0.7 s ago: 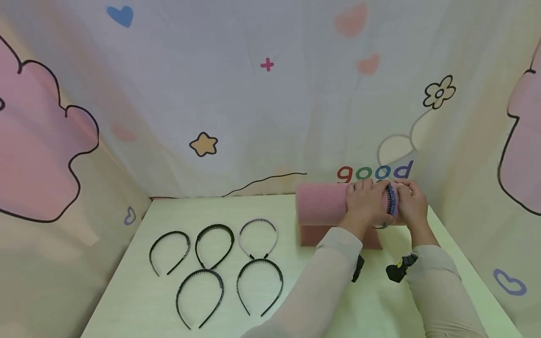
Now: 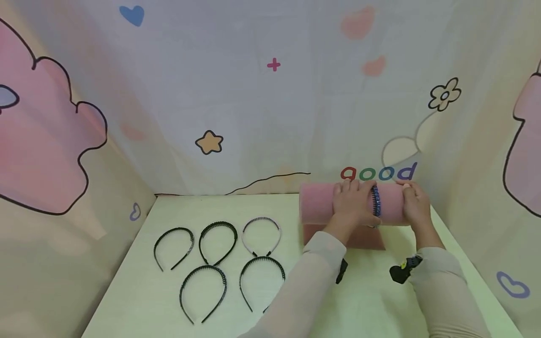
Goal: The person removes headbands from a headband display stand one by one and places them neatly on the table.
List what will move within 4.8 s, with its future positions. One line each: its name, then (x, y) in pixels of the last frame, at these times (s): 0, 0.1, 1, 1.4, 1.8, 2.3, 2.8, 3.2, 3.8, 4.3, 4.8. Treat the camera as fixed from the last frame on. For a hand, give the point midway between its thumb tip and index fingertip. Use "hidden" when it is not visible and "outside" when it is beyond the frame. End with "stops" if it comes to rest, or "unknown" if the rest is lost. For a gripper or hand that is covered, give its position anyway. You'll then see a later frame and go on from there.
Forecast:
blue beaded toothed headband: (377, 202) (374, 202) (364, 202) (361, 202) (356, 202) (352, 201) (342, 201) (337, 202) (331, 201) (325, 201) (320, 200)
left hand: (374, 199) (371, 200) (363, 200) (359, 199) (355, 199) (350, 199) (342, 198) (337, 198) (332, 198) (326, 198) (322, 198)

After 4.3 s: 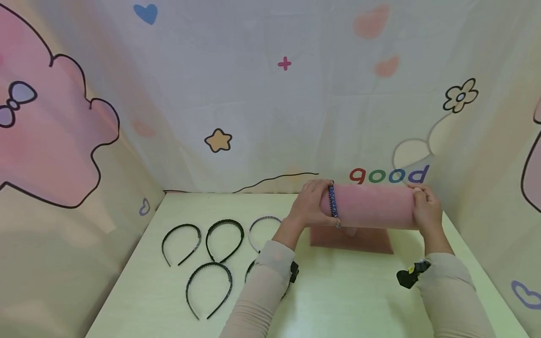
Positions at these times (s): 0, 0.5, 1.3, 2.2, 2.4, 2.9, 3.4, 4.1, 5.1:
blue beaded toothed headband: (333, 202) (328, 201) (324, 201) (322, 200) (321, 202) (315, 201) (309, 202) (290, 210) (267, 236)
left hand: (334, 199) (330, 199) (326, 196) (324, 197) (324, 199) (319, 199) (314, 199) (294, 206) (273, 232)

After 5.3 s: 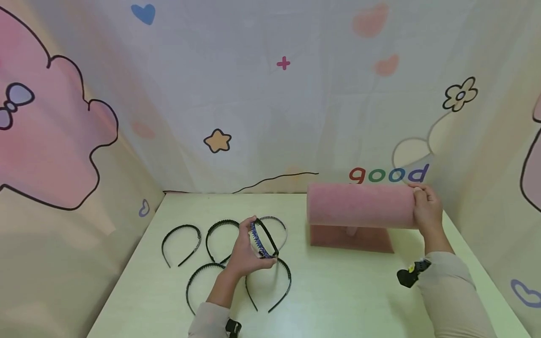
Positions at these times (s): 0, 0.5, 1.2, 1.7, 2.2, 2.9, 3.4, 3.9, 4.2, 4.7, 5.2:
blue beaded toothed headband: (261, 239) (249, 249) (232, 258) (223, 261) (212, 266) (194, 275) (178, 283) (165, 289) (162, 290) (163, 288) (166, 286)
left hand: (269, 234) (257, 239) (240, 248) (231, 255) (221, 260) (204, 267) (188, 275) (176, 283) (173, 284) (173, 280) (176, 276)

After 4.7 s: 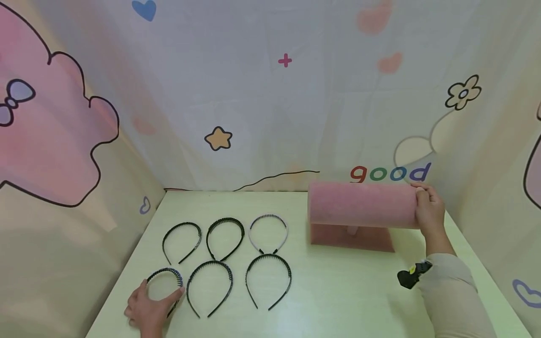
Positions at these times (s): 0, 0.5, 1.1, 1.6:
blue beaded toothed headband: (164, 285) (166, 283) (169, 277) (169, 274)
left hand: (173, 277) (177, 273) (178, 265) (179, 262)

